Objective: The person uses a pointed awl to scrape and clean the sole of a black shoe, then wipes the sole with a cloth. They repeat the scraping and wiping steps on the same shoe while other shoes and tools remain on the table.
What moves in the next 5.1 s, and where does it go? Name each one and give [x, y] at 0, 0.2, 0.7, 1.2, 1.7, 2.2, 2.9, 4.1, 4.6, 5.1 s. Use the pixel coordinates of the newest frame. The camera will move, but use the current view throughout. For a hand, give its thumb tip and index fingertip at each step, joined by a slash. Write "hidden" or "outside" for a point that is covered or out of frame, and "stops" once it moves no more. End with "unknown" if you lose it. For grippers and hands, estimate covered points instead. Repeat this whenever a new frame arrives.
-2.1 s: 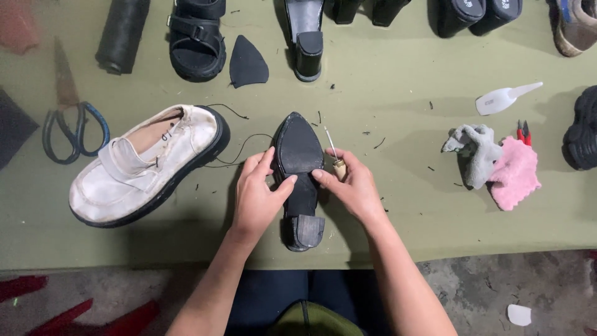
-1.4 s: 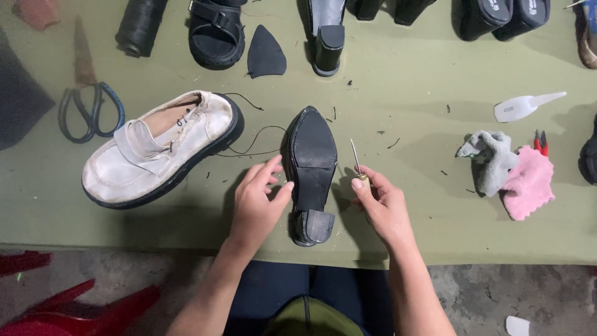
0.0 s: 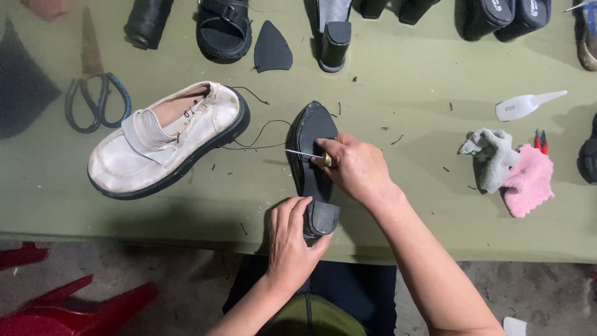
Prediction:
wooden-handled awl: [322, 160] [323, 159] [377, 139] [404, 162] stops
grey cloth: [492, 157] [492, 157] [492, 157] [492, 157] [448, 130] [348, 140] [335, 209] [344, 182] [377, 168] [395, 176]
black heel cap piece: [325, 217] [324, 218] [306, 216] [308, 214] [304, 213] [302, 211] [306, 212] [326, 220] [357, 219] [356, 211]
left hand: [328, 231]/[308, 199] [326, 228]/[308, 201] [316, 228]/[297, 197] [320, 226]/[307, 193] [319, 226]/[303, 193] [315, 224]/[300, 192] [317, 227]/[297, 193] [310, 226]/[298, 196] [315, 222]/[298, 196] [359, 224]/[371, 208]
right hand: [316, 161]/[319, 143] [318, 161]/[319, 143] [359, 148]/[369, 126] [452, 156]/[465, 142] [471, 137]/[475, 124] [353, 174]/[346, 151] [336, 229]/[334, 226] [342, 184]/[329, 179] [391, 183]/[394, 166] [406, 189]/[414, 174]

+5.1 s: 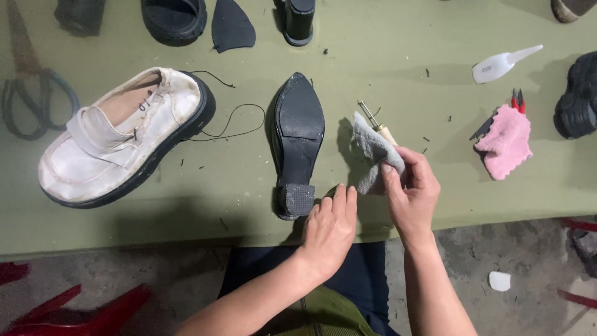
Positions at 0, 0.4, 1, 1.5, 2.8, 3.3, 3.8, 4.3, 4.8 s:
grey cloth: [375, 152] [376, 142] [336, 150] [336, 150] [336, 150] [336, 150] [335, 150] [350, 137] [318, 108]
black heel cap piece: [338, 193] [369, 216] [306, 206] [297, 195] [307, 197] [308, 193] [299, 197] [296, 198] [295, 199]
black pointed heeled shoe: [298, 144] [298, 144] [298, 144] [298, 144] [298, 144] [298, 144] [293, 141] [291, 142] [285, 142]
left hand: [343, 206]/[353, 188] [363, 228]/[367, 202] [308, 236]/[292, 188] [286, 225]/[263, 176] [315, 216]/[304, 195] [312, 210]/[313, 201] [301, 211]/[301, 202] [297, 217]/[296, 203] [295, 219]/[294, 203]
right hand: [386, 165]/[394, 148] [388, 160]/[391, 149] [305, 237]/[305, 188] [288, 210]/[306, 177] [324, 201]/[326, 183] [318, 203]/[323, 185] [328, 175]/[342, 142] [363, 141]/[359, 127] [323, 106]/[314, 108]

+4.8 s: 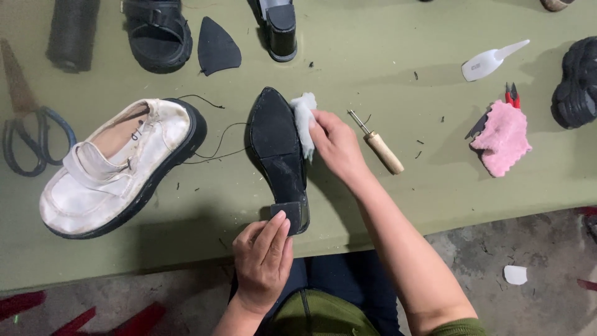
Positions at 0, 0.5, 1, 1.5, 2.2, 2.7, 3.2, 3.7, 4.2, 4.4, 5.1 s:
grey cloth: [305, 123] [320, 183] [313, 198] [269, 143] [264, 130] [240, 101] [251, 83] [258, 69] [315, 95] [330, 146] [267, 191]
left hand: [289, 236]/[286, 222] [296, 235]/[296, 220] [292, 234]/[294, 221] [281, 236]/[288, 225] [282, 225]/[283, 219] [280, 232]/[289, 218] [284, 228]/[288, 218] [285, 227]/[288, 216] [288, 235]/[291, 219] [288, 235]/[290, 221] [281, 241]/[289, 226]
right hand: [309, 122]/[301, 123] [322, 200]/[333, 208] [318, 195]/[317, 192] [284, 126]/[266, 117] [267, 134]/[259, 132] [238, 108]/[236, 108] [227, 128]/[248, 129] [266, 90]/[256, 96] [324, 88]/[308, 75] [338, 132]/[335, 119] [274, 190]/[267, 177]

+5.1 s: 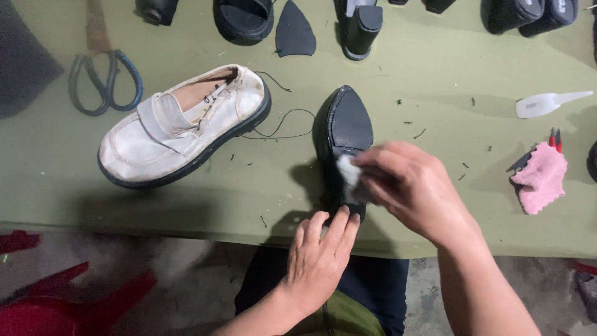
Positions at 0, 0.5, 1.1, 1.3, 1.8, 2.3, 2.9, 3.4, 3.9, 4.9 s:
grey cloth: [352, 177] [311, 173] [368, 161] [396, 170] [360, 220] [353, 242] [381, 214] [423, 161] [378, 89] [369, 133]
black pointed heeled shoe: [344, 147] [342, 145] [343, 150] [348, 153] [354, 152] [358, 155] [356, 153] [358, 151] [357, 151] [351, 152]
left hand: [342, 229]/[355, 217] [333, 233]/[345, 225] [340, 240]/[349, 217] [331, 230]/[346, 211] [336, 229]/[354, 216] [337, 229]/[356, 209] [320, 221]/[356, 196] [318, 225]/[353, 203] [336, 238]/[362, 222] [338, 243]/[354, 223]
right hand: [360, 178]/[355, 164] [290, 190]/[302, 187] [384, 164]/[373, 145] [405, 173]/[401, 156] [368, 208]/[365, 194] [348, 259]/[343, 248] [358, 227]/[369, 202] [439, 165]/[432, 143] [396, 91]/[388, 71] [386, 132]/[370, 117]

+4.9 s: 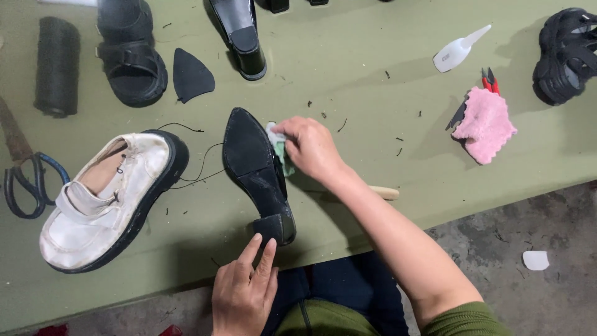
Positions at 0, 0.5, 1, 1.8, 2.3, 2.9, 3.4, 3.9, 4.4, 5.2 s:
grey cloth: [279, 146] [290, 177] [261, 196] [283, 194] [302, 135] [280, 162] [276, 160] [178, 204] [212, 228] [312, 136]
black pointed heeled shoe: [256, 175] [254, 176] [250, 175] [250, 175] [251, 176] [244, 176] [238, 181] [230, 175] [231, 180] [237, 181]
left hand: [273, 263]/[272, 243] [274, 261]/[278, 241] [275, 260]/[277, 242] [272, 263]/[275, 241] [270, 261]/[274, 242] [269, 260]/[271, 242] [264, 260]/[270, 242] [247, 266]/[263, 244] [252, 268]/[263, 246] [261, 260]/[264, 249]
right hand: [295, 140]/[274, 131] [300, 174]/[284, 169] [266, 197]/[258, 200] [284, 202]/[277, 201] [304, 123]/[289, 124] [294, 148]/[272, 145] [298, 155]/[266, 134] [186, 202]/[168, 199] [216, 231]/[219, 233] [313, 136]/[324, 125]

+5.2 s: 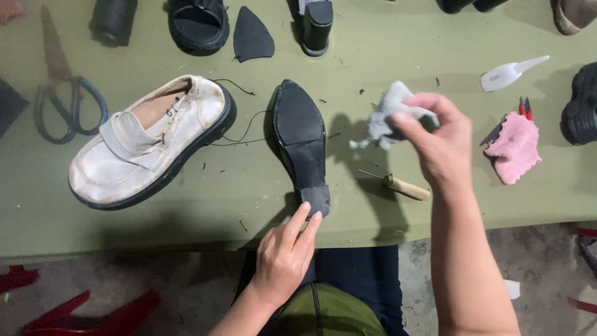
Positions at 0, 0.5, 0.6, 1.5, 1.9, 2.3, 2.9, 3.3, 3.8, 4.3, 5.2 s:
grey cloth: [392, 115] [338, 59] [328, 60] [367, 159] [371, 184] [335, 156] [330, 164] [378, 129] [221, 88] [292, 52] [447, 85]
black heel cap piece: [315, 201] [311, 205] [311, 204] [316, 204] [313, 205] [311, 206] [315, 204] [318, 200] [305, 201] [303, 205] [308, 204]
black pointed heeled shoe: [300, 146] [299, 147] [299, 146] [304, 148] [301, 148] [300, 148] [301, 148] [298, 145] [283, 150] [285, 149] [301, 146]
left hand: [306, 228]/[318, 216] [305, 230]/[313, 219] [304, 232]/[312, 220] [308, 223]/[320, 219] [304, 224]/[314, 221] [302, 228]/[313, 222] [302, 225]/[317, 219] [308, 229]/[320, 215] [282, 229]/[303, 215] [290, 228]/[299, 219] [302, 227]/[315, 213]
right hand: [395, 115]/[405, 106] [339, 60]/[346, 44] [329, 62]/[336, 46] [369, 157]/[372, 145] [377, 185]/[383, 173] [335, 162]/[336, 149] [333, 177]/[330, 162] [387, 140]/[386, 104] [250, 92]/[212, 73] [302, 64]/[290, 31] [455, 96]/[454, 59]

